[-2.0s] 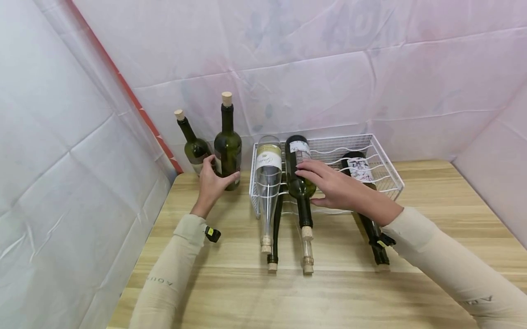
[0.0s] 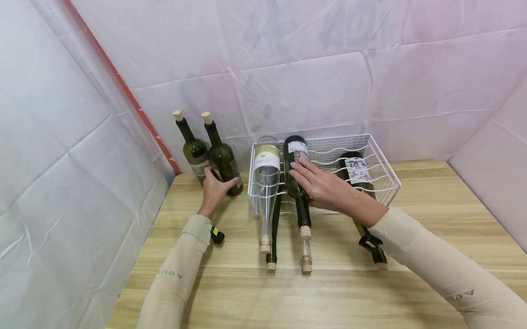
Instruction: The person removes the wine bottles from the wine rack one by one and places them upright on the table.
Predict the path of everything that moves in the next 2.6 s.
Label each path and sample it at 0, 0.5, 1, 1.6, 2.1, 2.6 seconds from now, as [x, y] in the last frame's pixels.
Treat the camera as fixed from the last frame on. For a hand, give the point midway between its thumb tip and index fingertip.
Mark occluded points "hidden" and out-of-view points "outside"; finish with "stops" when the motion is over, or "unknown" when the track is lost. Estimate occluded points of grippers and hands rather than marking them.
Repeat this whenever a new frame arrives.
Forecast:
dark green corked wine bottle with white label: [297, 181] [297, 181] [298, 182] [299, 179] [302, 174] [306, 169]
left hand: [233, 172] [232, 172] [232, 172] [230, 170] [227, 169] [224, 164]
right hand: [309, 189] [309, 189] [308, 189] [309, 185] [312, 178] [318, 170]

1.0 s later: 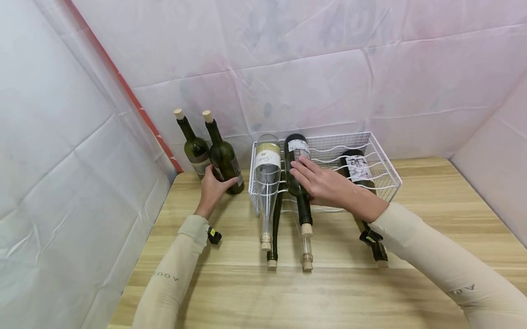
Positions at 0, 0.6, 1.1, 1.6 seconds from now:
dark green corked wine bottle with white label: [298, 180] [299, 177] [302, 173] [307, 167]
left hand: [233, 170] [231, 168] [228, 167] [224, 163]
right hand: [309, 187] [310, 183] [312, 176] [318, 168]

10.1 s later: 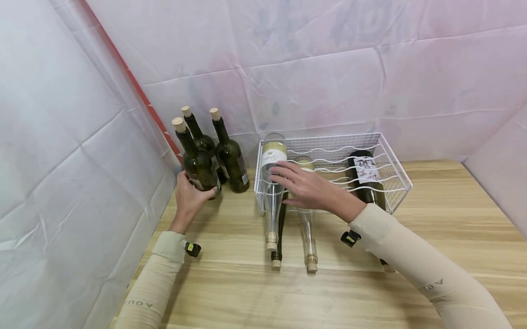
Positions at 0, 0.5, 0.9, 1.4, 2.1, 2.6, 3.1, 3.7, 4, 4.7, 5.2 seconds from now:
clear corked glass bottle with white and gold label: [273, 180] [273, 180] [273, 180] [273, 180] [274, 182] [274, 184] [275, 183] [281, 179] [284, 177] [288, 172] [292, 169]
left hand: [209, 179] [211, 183] [215, 185] [215, 184] [217, 184] [216, 183] [208, 178] [211, 176] [216, 174] [233, 179] [243, 177]
right hand: [284, 192] [280, 191] [280, 189] [278, 187] [276, 185] [275, 183] [277, 181] [285, 177] [288, 177] [292, 169] [296, 167]

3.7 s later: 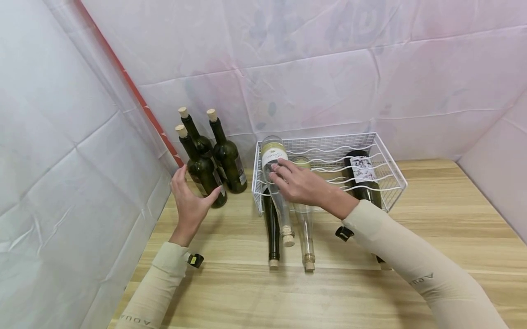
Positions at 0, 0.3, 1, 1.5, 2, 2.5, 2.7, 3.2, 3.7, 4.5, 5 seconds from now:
clear corked glass bottle with white and gold label: [278, 179] [281, 177] [285, 172] [289, 169] [294, 165] [298, 166] [298, 166] [302, 168] stops
left hand: [208, 177] [213, 175] [230, 179] [240, 177] [248, 172] [257, 171] [262, 171] [270, 168] [278, 167] [277, 167] [273, 167]
right hand: [282, 177] [285, 177] [289, 169] [293, 167] [297, 164] [301, 165] [301, 166] [300, 164] [301, 165] stops

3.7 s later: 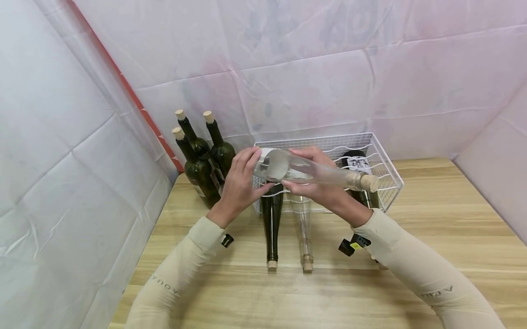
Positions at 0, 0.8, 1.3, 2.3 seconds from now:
right hand: [297, 166] [297, 171] [296, 170] [307, 175]

